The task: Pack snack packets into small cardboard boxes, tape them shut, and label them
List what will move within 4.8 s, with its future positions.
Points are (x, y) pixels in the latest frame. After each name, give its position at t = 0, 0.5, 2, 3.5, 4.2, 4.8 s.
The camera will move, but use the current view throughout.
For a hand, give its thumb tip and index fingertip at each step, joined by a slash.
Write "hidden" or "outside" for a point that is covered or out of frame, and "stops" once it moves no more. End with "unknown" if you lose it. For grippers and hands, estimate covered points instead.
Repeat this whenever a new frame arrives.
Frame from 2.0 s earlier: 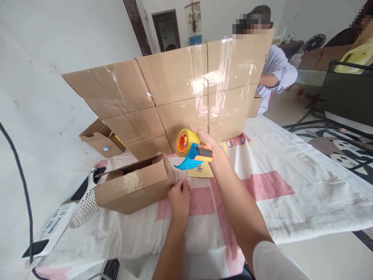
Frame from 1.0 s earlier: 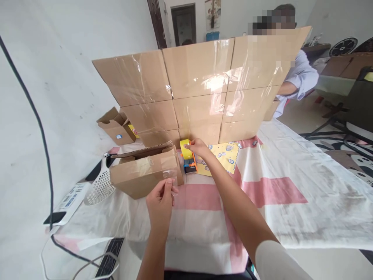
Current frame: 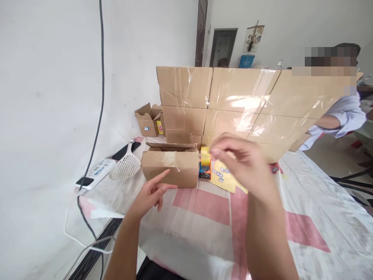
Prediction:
small brown cardboard box: (171, 166) (175, 168) (170, 169) (168, 169) (181, 180) outside
strip of clear tape: (209, 159) (209, 189) (177, 162) (176, 163) hidden hidden
left hand: (168, 185)/(170, 171) (176, 171)/(173, 148) (172, 174)/(175, 159) (182, 195)/(182, 179) (162, 199)/(164, 199) (171, 201)/(172, 209)
right hand: (213, 154)/(213, 166) (204, 176)/(211, 188) (177, 154)/(177, 156) (181, 154)/(186, 150) (193, 209)/(212, 174) outside

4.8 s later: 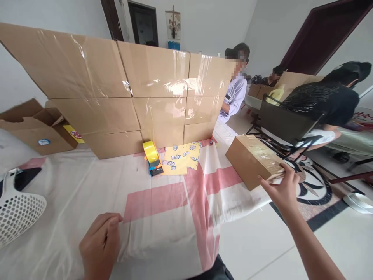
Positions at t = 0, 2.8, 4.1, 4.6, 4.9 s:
small brown cardboard box: (255, 160) (226, 122) stops
small brown cardboard box: (38, 129) (21, 197) hidden (127, 197) (125, 196)
yellow snack packet: (74, 135) (74, 135) (66, 131) (38, 151) (115, 191)
left hand: (114, 221)/(120, 227) (35, 238)/outside (71, 132)/(60, 131) outside (97, 192)/(103, 186)
right hand: (259, 178)/(282, 163) (206, 193)/(206, 186) unknown

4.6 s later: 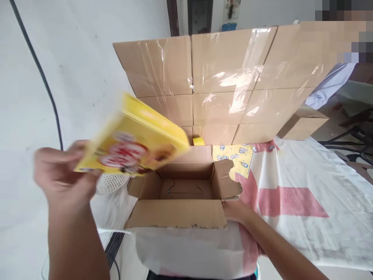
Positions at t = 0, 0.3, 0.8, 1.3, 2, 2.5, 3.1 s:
orange and blue tape dispenser with yellow roll: (199, 142) (199, 142) (199, 142) (199, 142) (199, 142) (201, 147) (227, 128)
yellow snack packet: (134, 142) (175, 185) (179, 186) hidden hidden hidden hidden
left hand: (104, 168)/(81, 157) (163, 181)/(165, 176) (123, 234)/(148, 193) (151, 189)/(148, 175) (185, 201)/(183, 185) (183, 188)/(181, 178) (237, 150)/(232, 154)
right hand: (207, 207)/(210, 209) (205, 213)/(199, 199) (220, 197)/(209, 180) (217, 188)/(208, 175) (224, 171)/(214, 162) (199, 141)/(198, 146) (246, 121)/(229, 127)

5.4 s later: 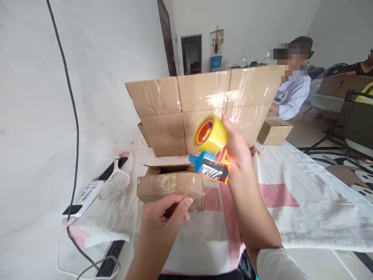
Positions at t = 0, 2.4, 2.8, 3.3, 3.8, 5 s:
orange and blue tape dispenser with yellow roll: (211, 148) (191, 154) stops
strip of clear tape: (198, 187) (171, 172) (166, 173) (174, 178) (178, 173) (174, 182)
left hand: (186, 197)/(187, 216) (164, 179)/(166, 188) (168, 176)/(168, 184) (172, 184)/(167, 177) (177, 178)/(162, 164) (169, 183)/(164, 174)

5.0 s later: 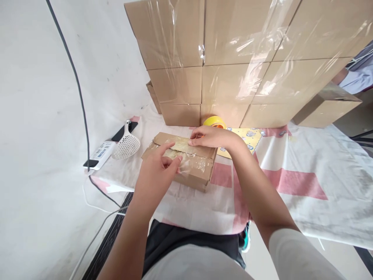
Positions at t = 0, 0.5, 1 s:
left hand: (181, 155)/(175, 145) (175, 164)/(168, 159) (195, 187)/(186, 171)

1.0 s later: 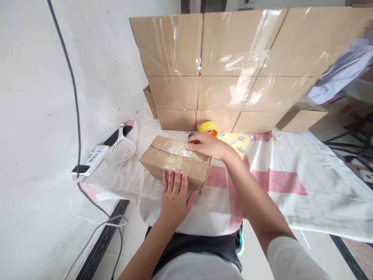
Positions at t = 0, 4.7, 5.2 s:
small brown cardboard box: (176, 162) (304, 122) (304, 122)

